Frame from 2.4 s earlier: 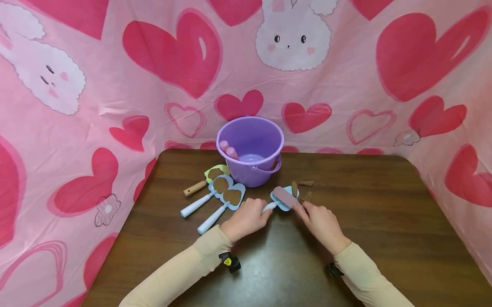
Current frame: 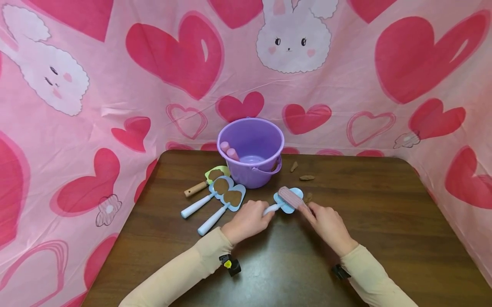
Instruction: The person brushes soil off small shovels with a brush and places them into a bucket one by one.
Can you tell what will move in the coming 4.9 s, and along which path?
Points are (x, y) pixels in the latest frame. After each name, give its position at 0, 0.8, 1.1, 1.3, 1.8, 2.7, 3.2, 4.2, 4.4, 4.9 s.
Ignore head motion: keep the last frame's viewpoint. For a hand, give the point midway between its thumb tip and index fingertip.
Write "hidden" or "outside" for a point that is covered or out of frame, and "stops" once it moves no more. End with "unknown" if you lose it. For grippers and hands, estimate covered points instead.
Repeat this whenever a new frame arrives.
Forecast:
pink scrub brush: (295, 200) (302, 197) (314, 193) (314, 195) (302, 213) (298, 212) (308, 201) (298, 210) (306, 205) (309, 206)
right hand: (307, 215) (314, 213) (322, 208) (321, 210) (304, 224) (302, 224) (313, 215) (303, 221) (309, 216) (315, 219)

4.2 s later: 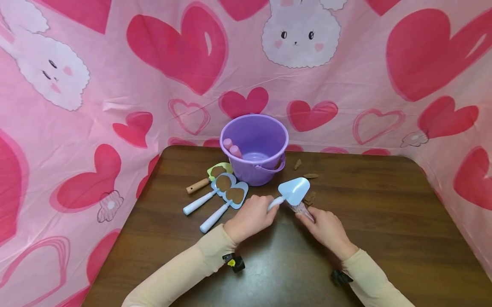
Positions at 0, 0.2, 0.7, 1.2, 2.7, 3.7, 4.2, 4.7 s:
pink scrub brush: (301, 210) (310, 204) (313, 205) (307, 210) (309, 215) (306, 217) (305, 219) (303, 214)
light blue shovel with white handle: (283, 198) (283, 201) (280, 200) (271, 172) (238, 154) (242, 157) stops
light blue shovel with white handle: (228, 204) (228, 204) (228, 204) (228, 204) (228, 204) (229, 204) (231, 208) (247, 210)
left hand: (275, 210) (275, 212) (272, 212) (257, 186) (241, 150) (224, 215) (224, 218) (238, 220)
right hand: (307, 220) (313, 216) (318, 219) (314, 224) (322, 225) (320, 225) stops

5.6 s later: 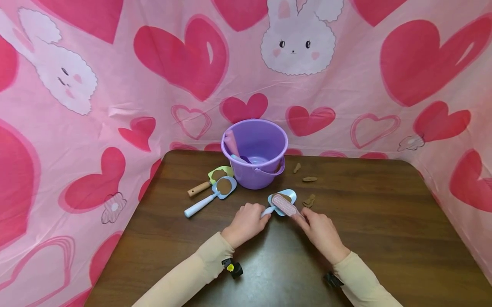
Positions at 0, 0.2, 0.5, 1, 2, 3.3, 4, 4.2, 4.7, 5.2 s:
pink scrub brush: (289, 207) (290, 205) (293, 202) (288, 205) (289, 202) (298, 198) (295, 199) (291, 203) (305, 197) (304, 196)
right hand: (299, 222) (300, 221) (302, 217) (297, 219) (298, 216) (308, 211) (306, 213) (302, 217) (315, 209) (312, 210)

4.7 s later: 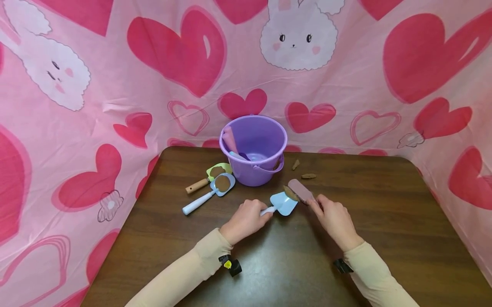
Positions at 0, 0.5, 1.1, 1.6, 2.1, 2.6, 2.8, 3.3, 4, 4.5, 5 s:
pink scrub brush: (304, 194) (303, 194) (293, 202) (298, 199) (302, 197) (316, 191) (316, 193) (301, 212) (305, 210) (312, 201) (302, 211)
light blue shovel with white handle: (275, 207) (276, 206) (276, 207) (276, 207) (280, 207) (278, 202) (278, 202) (280, 201) stops
right hand: (314, 207) (312, 208) (307, 216) (310, 213) (313, 213) (322, 205) (323, 208) (304, 224) (308, 220) (316, 214) (305, 222)

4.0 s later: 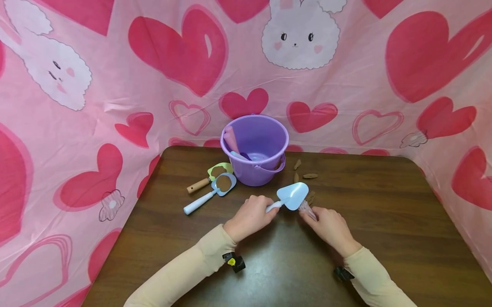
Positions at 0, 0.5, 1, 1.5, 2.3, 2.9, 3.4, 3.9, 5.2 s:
pink scrub brush: (307, 210) (313, 201) (303, 211) (315, 201) (311, 203) (315, 203) (307, 210) (307, 211) (314, 209)
right hand: (310, 220) (317, 215) (307, 222) (319, 215) (314, 216) (319, 215) (310, 221) (311, 223) (318, 220)

